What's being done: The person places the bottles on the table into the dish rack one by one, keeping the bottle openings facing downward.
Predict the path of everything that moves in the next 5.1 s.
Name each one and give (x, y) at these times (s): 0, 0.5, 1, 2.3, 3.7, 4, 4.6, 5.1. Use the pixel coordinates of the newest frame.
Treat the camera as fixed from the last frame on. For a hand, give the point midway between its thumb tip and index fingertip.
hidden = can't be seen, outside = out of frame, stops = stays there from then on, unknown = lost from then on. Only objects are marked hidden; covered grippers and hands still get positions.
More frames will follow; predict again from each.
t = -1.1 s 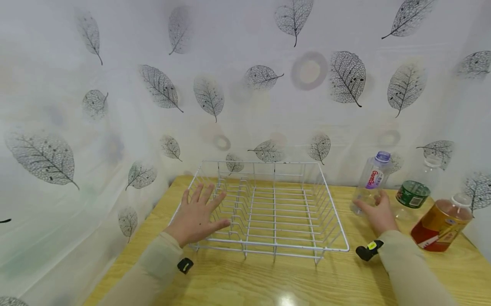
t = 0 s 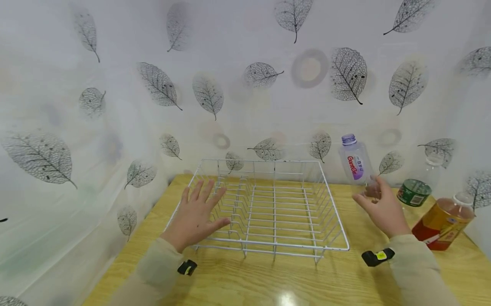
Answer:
clear bottle with purple neck and label: (359, 167) (315, 180) (282, 207) (275, 222) (293, 215) (293, 215) (310, 207) (318, 202)
left hand: (228, 204) (253, 206) (269, 213) (269, 220) (286, 224) (285, 224) (271, 209) (224, 202)
right hand: (364, 184) (332, 195) (297, 211) (283, 220) (290, 209) (288, 213) (302, 200) (311, 192)

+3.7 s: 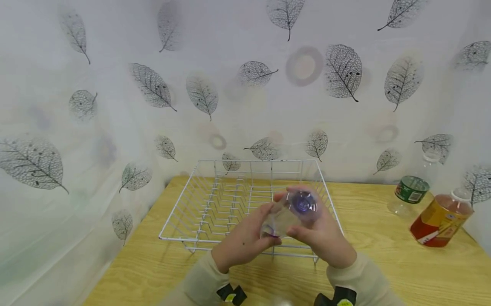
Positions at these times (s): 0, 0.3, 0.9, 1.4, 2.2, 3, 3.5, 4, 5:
clear bottle with purple neck and label: (288, 214) (289, 214) (305, 206) (313, 201) (317, 200) (292, 169) (273, 157) (265, 157) (262, 159)
left hand: (283, 224) (282, 224) (267, 209) (220, 202) (177, 202) (177, 207) stops
right hand: (285, 209) (283, 212) (298, 199) (307, 190) (315, 185) (292, 150) (273, 136) (263, 135) (262, 149)

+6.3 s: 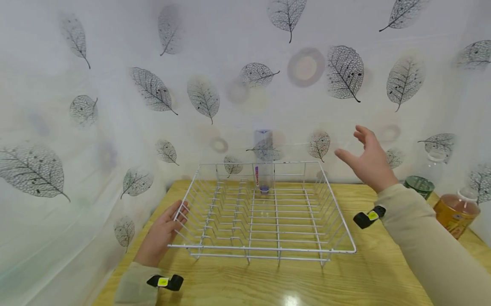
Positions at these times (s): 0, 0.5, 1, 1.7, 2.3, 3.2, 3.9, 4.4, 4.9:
bottle with red and gold label: (454, 217) (454, 217) (454, 217) (447, 218) (436, 208) (334, 192) (280, 217) (276, 221) (279, 222)
left hand: (180, 211) (180, 211) (180, 212) (180, 212) (180, 210) (218, 199) (274, 220) stops
right hand: (348, 137) (439, 159) unknown

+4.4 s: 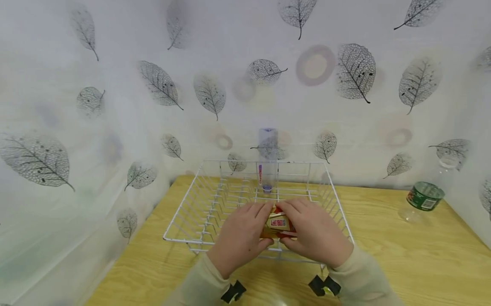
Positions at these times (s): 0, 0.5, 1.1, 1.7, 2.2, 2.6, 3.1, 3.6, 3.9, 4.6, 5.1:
bottle with red and gold label: (276, 223) (279, 223) (278, 207) (291, 211) (294, 213) (307, 209) (311, 205) (313, 205) (315, 205) (307, 174) (293, 168)
left hand: (274, 223) (274, 224) (272, 211) (286, 217) (283, 218) (241, 202) (190, 197) (182, 202) (183, 205) stops
right hand: (278, 223) (278, 221) (302, 191) (291, 198) (288, 205) (300, 196) (306, 191) (309, 190) (313, 185) (310, 150) (296, 147)

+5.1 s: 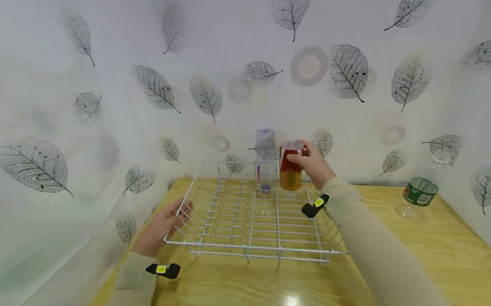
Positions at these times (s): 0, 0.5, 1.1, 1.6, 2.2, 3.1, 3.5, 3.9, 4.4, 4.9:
right hand: (293, 147) (293, 149) (293, 149) (296, 149) (321, 139) (394, 162) (441, 183) (442, 194) (405, 196) (404, 202)

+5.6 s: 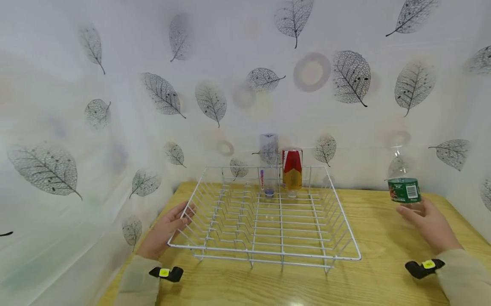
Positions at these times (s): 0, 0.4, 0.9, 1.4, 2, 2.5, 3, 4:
clear bottle with green label: (404, 185) (377, 181) (336, 187) (304, 205) (282, 213) (278, 216) (277, 219) (274, 197)
left hand: (187, 211) (187, 206) (205, 199) (245, 202) (280, 214) (281, 217) (278, 220) (277, 205)
right hand: (404, 203) (381, 197) (349, 199) (321, 211) (296, 214) (290, 216) (289, 219) (306, 190)

